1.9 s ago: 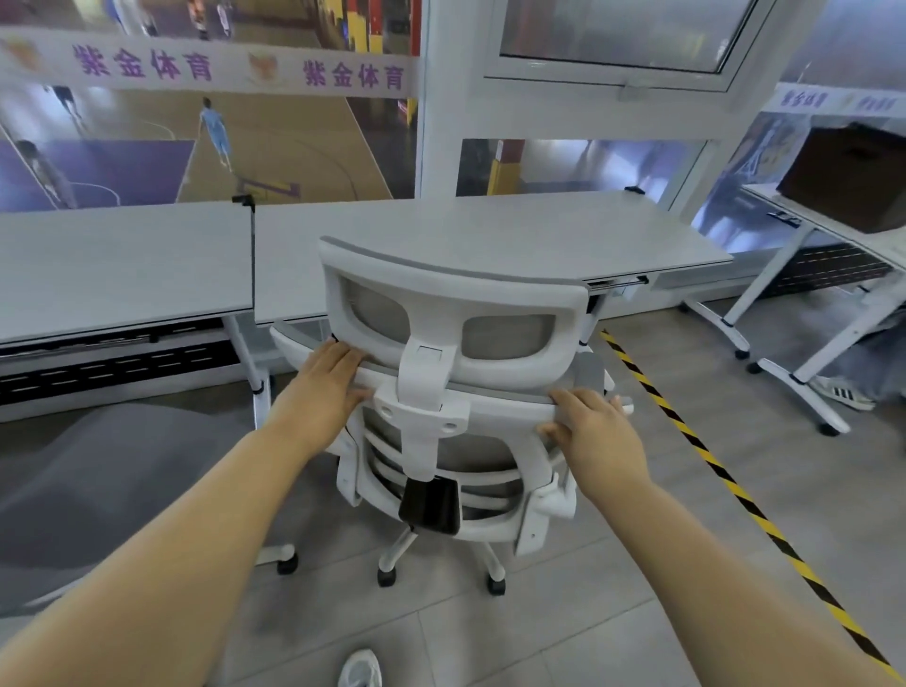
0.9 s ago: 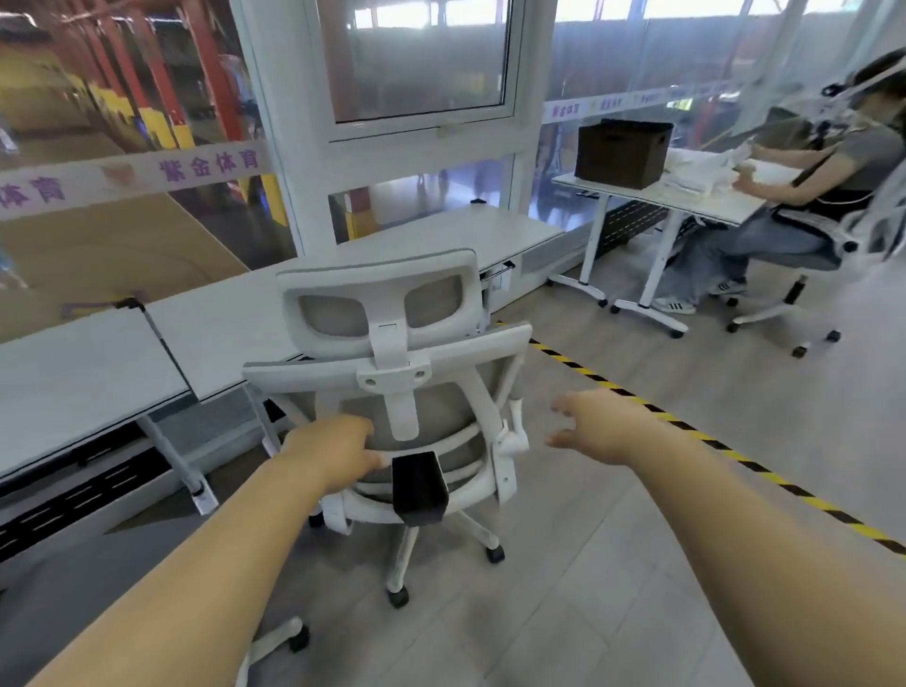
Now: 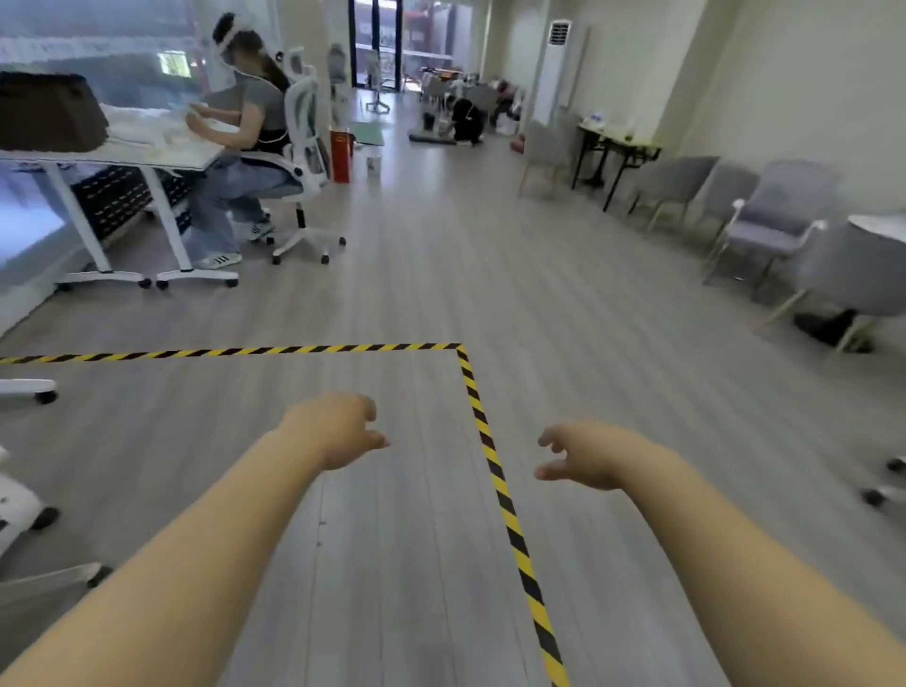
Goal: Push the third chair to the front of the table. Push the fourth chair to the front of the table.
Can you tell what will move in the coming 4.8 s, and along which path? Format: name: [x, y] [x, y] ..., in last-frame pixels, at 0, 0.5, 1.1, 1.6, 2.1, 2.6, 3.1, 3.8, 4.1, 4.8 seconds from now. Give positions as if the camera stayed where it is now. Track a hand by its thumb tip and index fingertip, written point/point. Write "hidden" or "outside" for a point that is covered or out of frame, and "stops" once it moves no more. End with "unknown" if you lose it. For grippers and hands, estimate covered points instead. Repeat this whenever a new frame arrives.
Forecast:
left hand: [391, 433]/[374, 408] [757, 423]/[731, 399] outside outside outside outside outside outside outside outside
right hand: [531, 469]/[538, 440] outside outside outside outside outside outside outside outside outside

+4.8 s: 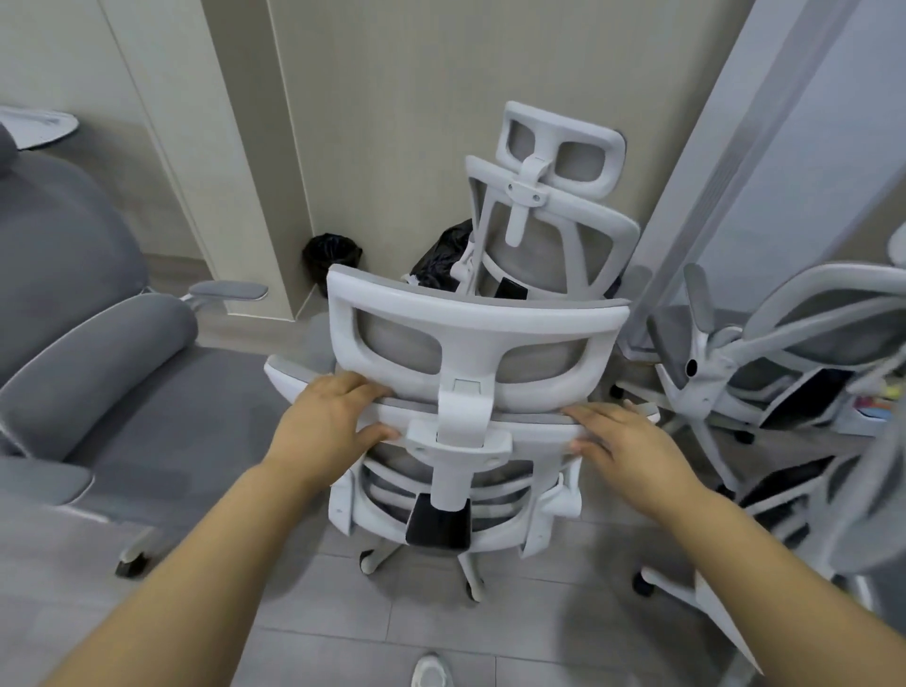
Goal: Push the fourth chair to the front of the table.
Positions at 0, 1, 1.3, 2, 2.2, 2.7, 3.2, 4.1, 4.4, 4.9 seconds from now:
white office chair with grey mesh: [456, 442] outside outside hidden hidden hidden hidden hidden hidden hidden
left hand: [395, 429]/[386, 391] outside unknown
right hand: [572, 437]/[564, 401] outside outside unknown

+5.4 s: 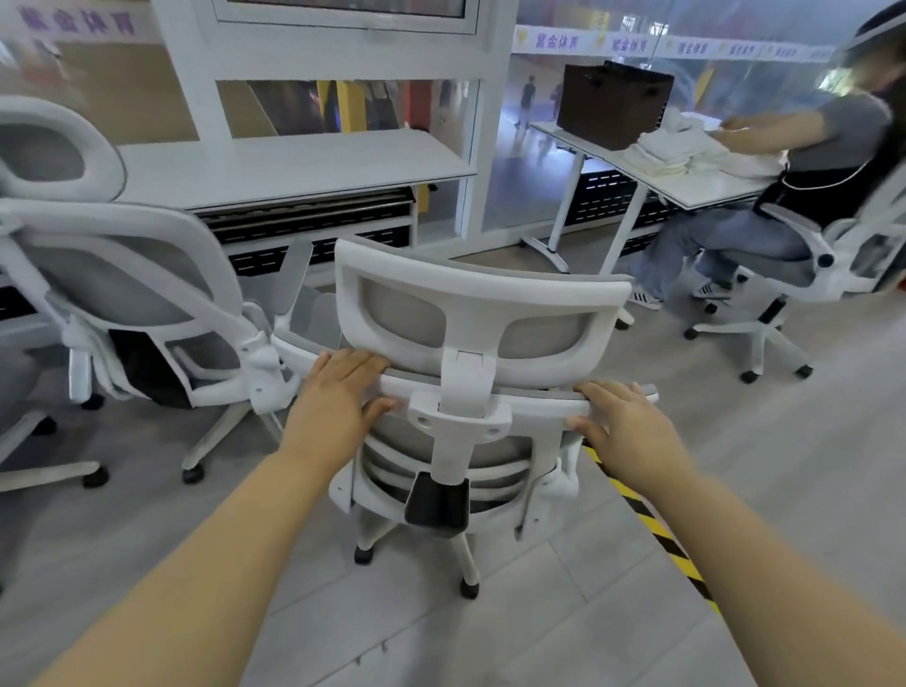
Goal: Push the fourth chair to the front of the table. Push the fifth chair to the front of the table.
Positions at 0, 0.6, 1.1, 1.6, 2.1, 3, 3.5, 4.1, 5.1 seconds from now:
white office chair with grey mesh: [456, 422] [461, 288] [445, 234] [437, 213] [440, 219] [440, 219] hidden hidden hidden
left hand: [394, 403]/[386, 366] [423, 243]/[417, 220] [416, 185]/[407, 168] [409, 162]/[401, 148] [419, 171]/[410, 161] [574, 290]/[563, 282] [823, 613]/[838, 579] unknown
right hand: [570, 413]/[576, 385] [539, 248]/[542, 234] [508, 189]/[510, 180] [492, 165]/[494, 158] [513, 169]/[516, 165] [706, 373]/[727, 366] outside unknown

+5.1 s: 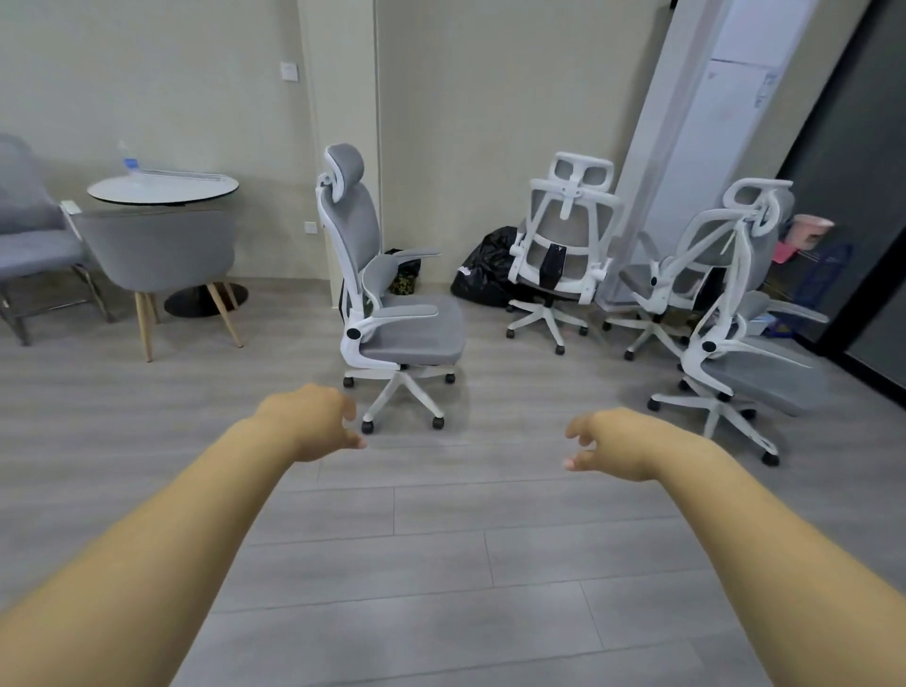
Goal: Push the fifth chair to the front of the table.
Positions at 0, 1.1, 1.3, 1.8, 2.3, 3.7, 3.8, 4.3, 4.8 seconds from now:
white office chair with grey mesh: [379, 297] [379, 297] [379, 297] [379, 297] [385, 296] [384, 324] [383, 329] [400, 362] [421, 430]
left hand: [370, 436]/[353, 414] [256, 246]/[242, 241] [253, 233]/[242, 230] [260, 205]/[251, 203] [281, 191]/[280, 190] [299, 214]/[311, 205] [295, 218]/[307, 209] [314, 232]/[327, 224] [359, 263]/[372, 258]
right hand: [562, 462]/[564, 430] [352, 253]/[356, 251] [333, 244]/[336, 242] [312, 206]/[320, 204] [316, 196]/[320, 190] [313, 224]/[331, 224] [308, 227]/[325, 227] [305, 244]/[326, 244] [311, 283]/[327, 289]

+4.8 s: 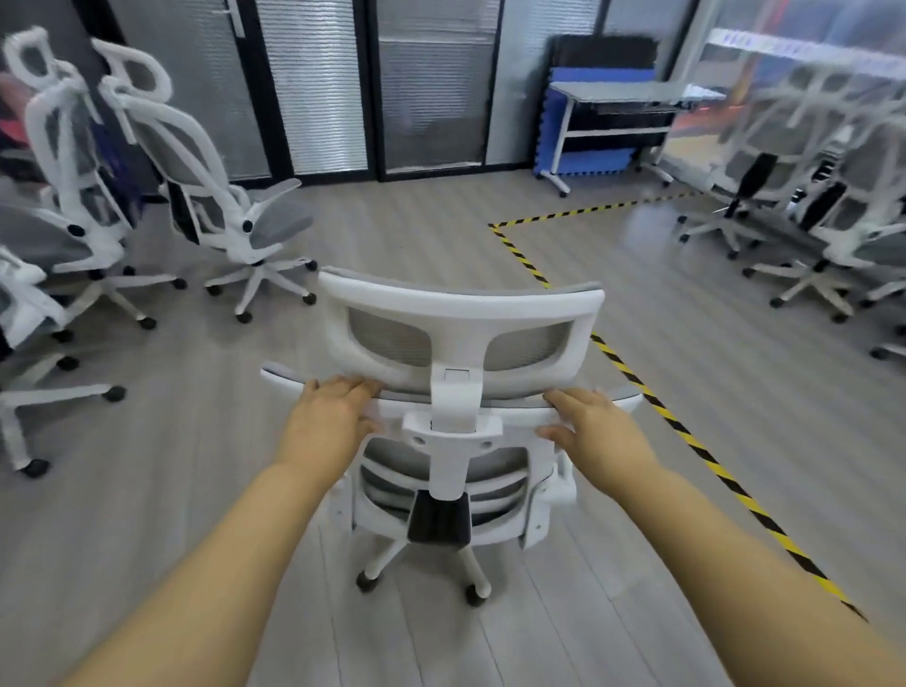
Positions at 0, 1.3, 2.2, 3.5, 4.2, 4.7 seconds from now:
white office chair with grey mesh: [450, 442] [659, 295] [664, 199] [660, 133] [661, 118] [660, 103]
left hand: [368, 422]/[371, 386] [641, 239]/[645, 223] [649, 158]/[650, 148] [644, 111]/[646, 107] [646, 104]/[647, 98] [623, 100]/[618, 100]
right hand: [541, 422]/[543, 392] [751, 254]/[754, 250] [721, 171]/[724, 169] [693, 119]/[696, 118] [690, 109]/[693, 109] [668, 102]/[670, 102]

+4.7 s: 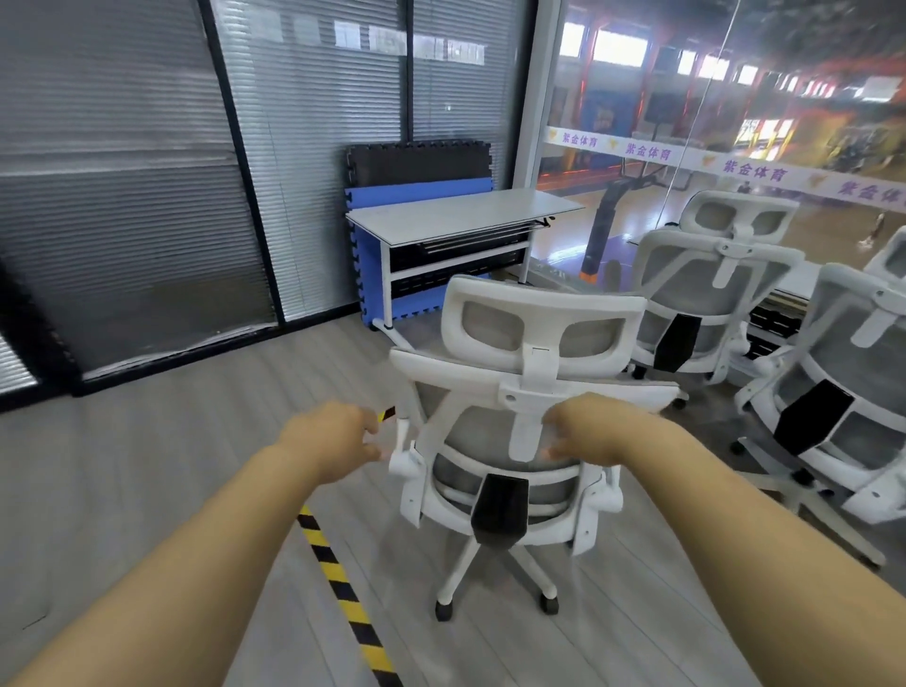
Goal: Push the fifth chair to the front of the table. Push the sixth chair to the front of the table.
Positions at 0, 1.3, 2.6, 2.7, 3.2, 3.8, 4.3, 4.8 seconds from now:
right hand: [539, 451]/[542, 422] outside unknown

